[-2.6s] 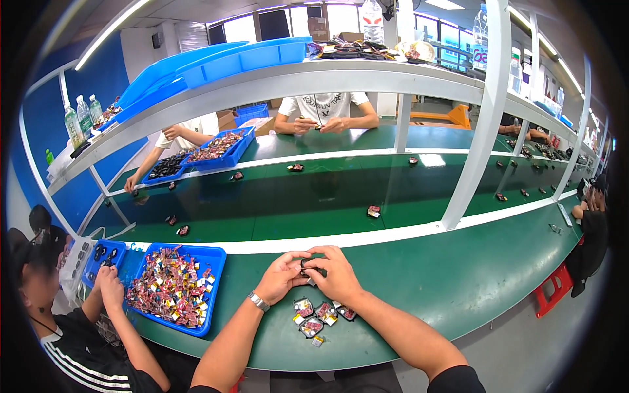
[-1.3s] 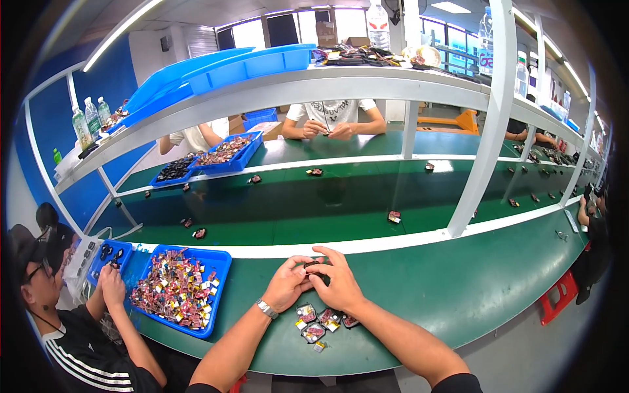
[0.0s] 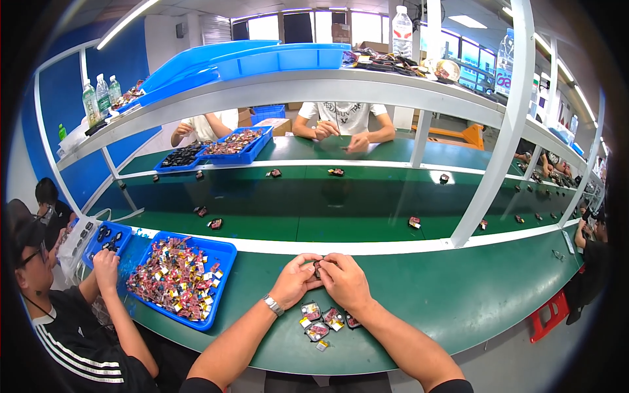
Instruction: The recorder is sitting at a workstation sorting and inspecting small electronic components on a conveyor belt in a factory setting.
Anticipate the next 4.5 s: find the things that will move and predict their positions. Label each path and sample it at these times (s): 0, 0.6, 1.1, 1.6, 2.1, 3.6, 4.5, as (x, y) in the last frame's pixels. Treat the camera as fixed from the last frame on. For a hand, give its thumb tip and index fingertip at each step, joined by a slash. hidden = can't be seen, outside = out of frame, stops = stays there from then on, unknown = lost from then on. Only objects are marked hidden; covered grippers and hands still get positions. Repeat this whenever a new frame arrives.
black casing with red circuit board: (317, 268) (323, 271) (348, 221) (415, 222) stops
black casing with red circuit board: (353, 320) (353, 320) (353, 320) (356, 312) (323, 277) stops
left hand: (314, 266)/(319, 258) (315, 266)/(318, 261) (295, 252)/(297, 247) (306, 258)/(308, 254) (316, 265)/(327, 269) (318, 270)/(323, 259) (317, 272)/(323, 262)
right hand: (323, 270)/(323, 266) (324, 268)/(324, 258) (359, 216)/(366, 209) (356, 326)/(367, 302) (337, 283)/(327, 259) (328, 276)/(327, 272) (326, 278)/(324, 274)

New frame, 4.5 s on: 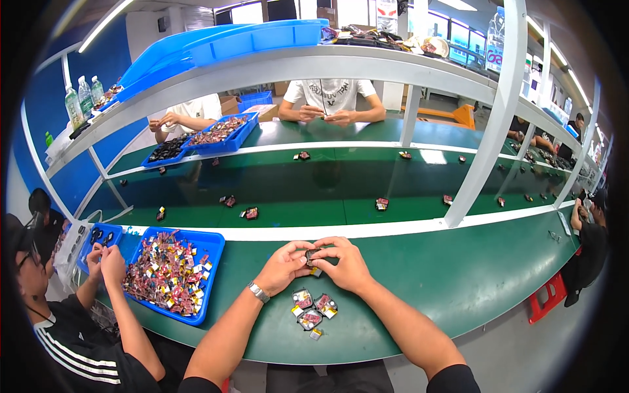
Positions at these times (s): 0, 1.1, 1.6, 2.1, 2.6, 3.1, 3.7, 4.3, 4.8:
black casing with red circuit board: (313, 259) (311, 256) (312, 256) (310, 255) (310, 259) (312, 259) (346, 205) (363, 203) (363, 203)
black casing with red circuit board: (251, 213) (251, 213) (251, 213) (251, 213) (251, 213) (251, 213) (251, 213) (298, 212) (296, 266)
left hand: (307, 258)/(312, 247) (303, 256)/(306, 248) (304, 256)/(306, 247) (305, 254)/(310, 245) (307, 254)/(312, 246) (308, 254)/(310, 248) (288, 241)/(291, 238) (292, 238)/(292, 236) (302, 245)/(313, 255)
right hand: (316, 264)/(314, 260) (312, 265)/(308, 256) (312, 263)/(307, 255) (315, 259)/(313, 252) (314, 258)/(314, 252) (314, 255)/(315, 246) (353, 197)/(357, 194) (312, 212)/(321, 199) (321, 271)/(311, 250)

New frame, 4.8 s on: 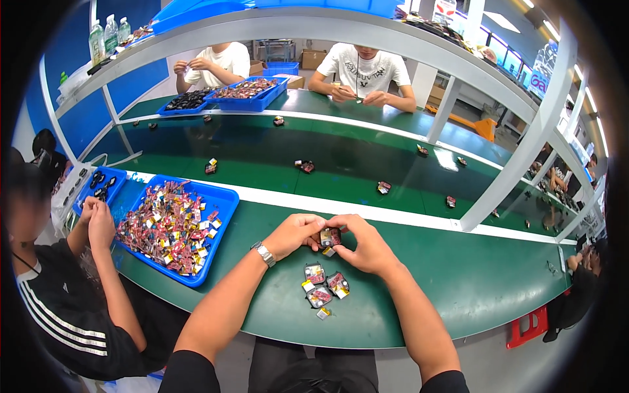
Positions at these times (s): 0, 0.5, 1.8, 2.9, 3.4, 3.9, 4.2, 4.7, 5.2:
black casing with red circuit board: (329, 237) (351, 219) (357, 221) (367, 227) (368, 225) (375, 225) (370, 221) (359, 221) (359, 223)
left hand: (321, 218)/(329, 230) (323, 229)/(329, 214) (325, 241)/(330, 222) (320, 230)/(325, 222) (318, 230)/(320, 223) (317, 228)/(317, 217) (316, 225)/(317, 216) (319, 226)/(322, 217) (321, 226)/(324, 220)
right hand: (337, 248)/(332, 224) (338, 235)/(335, 221) (334, 238)/(334, 234) (329, 238)/(326, 230) (322, 238)/(320, 229) (321, 238)/(318, 229) (327, 234)/(326, 224) (330, 233)/(332, 222) (331, 231)/(332, 225)

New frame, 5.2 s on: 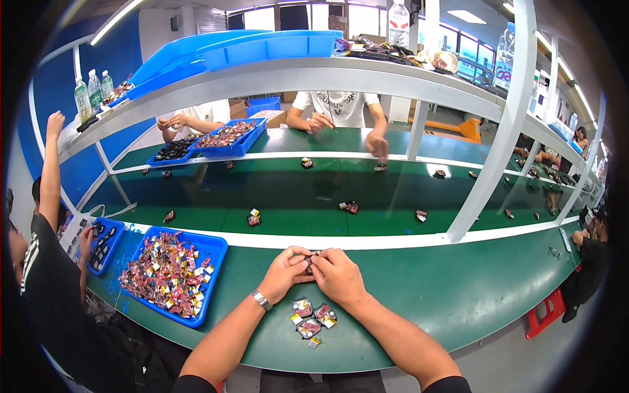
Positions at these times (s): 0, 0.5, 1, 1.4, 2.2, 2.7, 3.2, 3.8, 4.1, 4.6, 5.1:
black casing with red circuit board: (312, 263) (317, 268) (325, 268) (332, 240) (372, 224) stops
black casing with red circuit board: (351, 207) (351, 207) (351, 207) (351, 207) (374, 208) (293, 285) (299, 271) (300, 275) (314, 274) (326, 272) (325, 272)
left hand: (306, 262)/(308, 255) (306, 262)/(307, 257) (308, 266)/(311, 257) (298, 257)/(296, 244) (301, 260)/(304, 255) (306, 261)/(317, 258) stops
right hand: (315, 265)/(315, 260) (313, 263)/(316, 255) (316, 264)/(319, 259) (335, 237)/(340, 234) (374, 215)/(386, 201) (325, 279)/(319, 253) (328, 275)/(321, 264) (325, 272)/(322, 269) (321, 278)/(319, 274) (318, 273)/(316, 268) (317, 274)/(314, 268)

